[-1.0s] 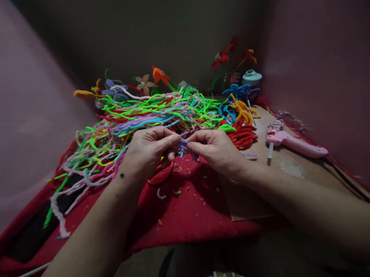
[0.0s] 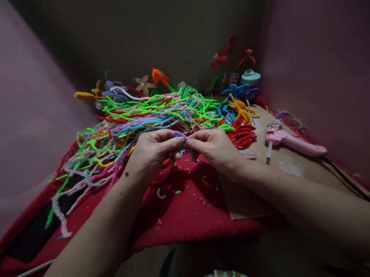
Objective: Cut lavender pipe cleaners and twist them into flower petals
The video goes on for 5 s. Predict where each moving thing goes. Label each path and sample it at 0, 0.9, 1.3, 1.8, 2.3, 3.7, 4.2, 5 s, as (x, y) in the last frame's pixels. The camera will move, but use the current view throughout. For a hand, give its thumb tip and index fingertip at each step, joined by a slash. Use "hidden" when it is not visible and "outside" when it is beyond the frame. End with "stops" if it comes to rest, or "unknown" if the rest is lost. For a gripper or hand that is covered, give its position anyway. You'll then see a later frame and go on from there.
lavender pipe cleaner petal: (182, 137) (182, 137) (182, 140) (181, 142) (182, 144) (180, 142) (185, 148) (183, 154)
left hand: (187, 139)/(185, 140) (189, 141)/(188, 145) (186, 146)/(188, 148) (184, 148)/(188, 149) (184, 151)/(185, 156) (191, 146)/(185, 146) (187, 142)/(183, 146) (186, 145)/(182, 152)
right hand: (185, 141)/(187, 150) (192, 144)/(186, 146) (190, 147)/(187, 148) (190, 150)/(187, 150) (189, 154)/(187, 153) (187, 154)/(187, 160) (179, 154)/(186, 163) (177, 160)/(184, 169)

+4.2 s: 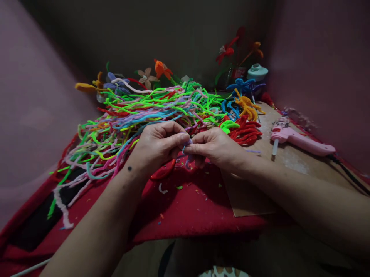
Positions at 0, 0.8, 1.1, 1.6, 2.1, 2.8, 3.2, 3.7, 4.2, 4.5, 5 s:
lavender pipe cleaner petal: (188, 142) (186, 149) (184, 149) (190, 132) (196, 123) (204, 119) (193, 120) (192, 123) (194, 129) (189, 134) (190, 137)
left hand: (191, 136)/(187, 140) (190, 139)/(185, 147) (190, 143)/(185, 148) (193, 147)/(186, 153) (182, 130)/(181, 139) (209, 143)/(203, 152) (179, 123)/(179, 127) (189, 131)/(186, 140) (190, 131)/(190, 138) (191, 135)/(192, 140) (192, 136)/(196, 140)
right hand: (182, 149)/(190, 158) (181, 155)/(187, 164) (180, 157)/(189, 165) (185, 140)/(192, 150) (191, 132)/(199, 143) (197, 123)/(204, 133) (188, 125)/(190, 136) (187, 130)/(189, 136) (188, 138)/(195, 144) (187, 145)/(190, 151) (191, 151)/(194, 158)

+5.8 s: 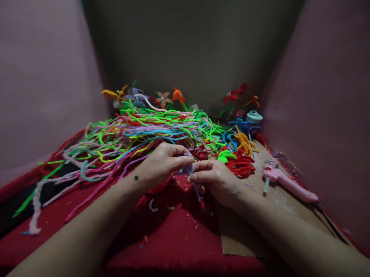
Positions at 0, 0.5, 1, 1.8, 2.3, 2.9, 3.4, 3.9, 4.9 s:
lavender pipe cleaner petal: (190, 163) (192, 167) (192, 165) (196, 163) (203, 153) (204, 153) (204, 154) (203, 157) (202, 166)
left hand: (196, 161)/(194, 167) (195, 165)/(191, 173) (193, 153)/(191, 165) (195, 162)/(188, 171) (196, 162)/(190, 169) (207, 165)/(200, 157) (200, 162)/(197, 163) (198, 167)/(193, 171) (198, 169)/(193, 173)
right hand: (189, 180)/(189, 178) (186, 178)/(188, 185) (189, 176)/(195, 184) (191, 174)/(197, 182) (196, 158)/(201, 165) (201, 158)/(203, 164) (200, 157)/(200, 159) (201, 157)/(199, 167) (198, 167)/(201, 173)

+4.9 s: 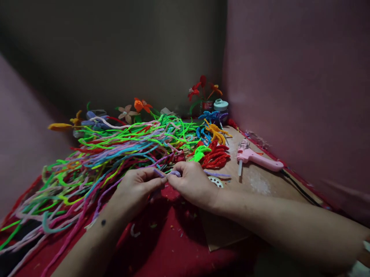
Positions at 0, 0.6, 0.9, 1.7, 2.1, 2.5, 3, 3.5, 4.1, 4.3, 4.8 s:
lavender pipe cleaner petal: (174, 174) (168, 177) (168, 175) (169, 174) (166, 175) (170, 168) (171, 167) (164, 158) (199, 164) (201, 164) (201, 173)
left hand: (169, 180)/(167, 185) (166, 179)/(171, 177) (165, 179)/(171, 181) (167, 181)/(163, 187) (164, 181)/(165, 184) (154, 164)/(160, 171) (165, 183)/(163, 195) (160, 168)/(161, 171) (193, 167)/(196, 168) (192, 167)/(194, 168) (181, 167)/(185, 169)
right hand: (170, 177)/(174, 182) (172, 174)/(176, 176) (170, 173)/(175, 177) (166, 178)/(168, 182) (167, 175)/(173, 177) (164, 177)/(169, 178) (166, 176)/(170, 176) (174, 145)/(176, 150) outside/(156, 266) (138, 274)/(156, 262) outside/(156, 271)

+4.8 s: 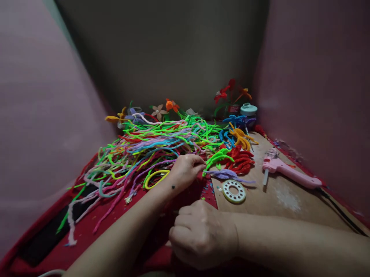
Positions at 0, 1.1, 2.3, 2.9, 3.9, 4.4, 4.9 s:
long lavender pipe cleaner: hidden hidden (166, 132) (196, 147) (194, 150) (195, 146) (187, 148)
left hand: (205, 164)/(207, 167) (149, 146)/(153, 147) (137, 139)/(138, 138) (167, 150)/(172, 156) (177, 162)/(178, 170) (168, 167)/(161, 175) (159, 167)/(152, 175)
right hand: (169, 246)/(180, 245) (164, 224)/(170, 228) (163, 202)/(164, 209) (183, 149)/(184, 154) (179, 160)/(180, 167) (193, 139)/(192, 144) (204, 130)/(202, 137)

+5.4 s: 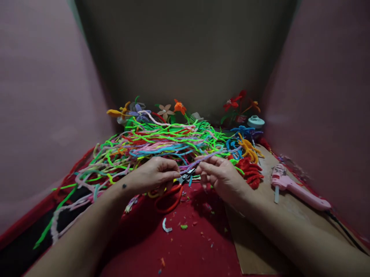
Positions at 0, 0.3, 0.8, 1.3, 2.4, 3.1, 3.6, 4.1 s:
long lavender pipe cleaner: (207, 157) (212, 162) (216, 156) (212, 160) (211, 161) (215, 160) (215, 161) (213, 162)
left hand: (185, 175)/(178, 183) (193, 179)/(190, 185) (191, 182)/(191, 185) (190, 181)/(192, 183) (191, 178)/(195, 182) (190, 182)/(191, 185) (194, 180)/(194, 182) (197, 177)/(193, 186)
right hand: (201, 162)/(198, 160) (192, 172)/(191, 174) (193, 172)/(194, 173) (192, 175)/(194, 177) (193, 173)/(197, 176) (192, 175)/(195, 177) (197, 169)/(199, 174) (198, 169)/(199, 174)

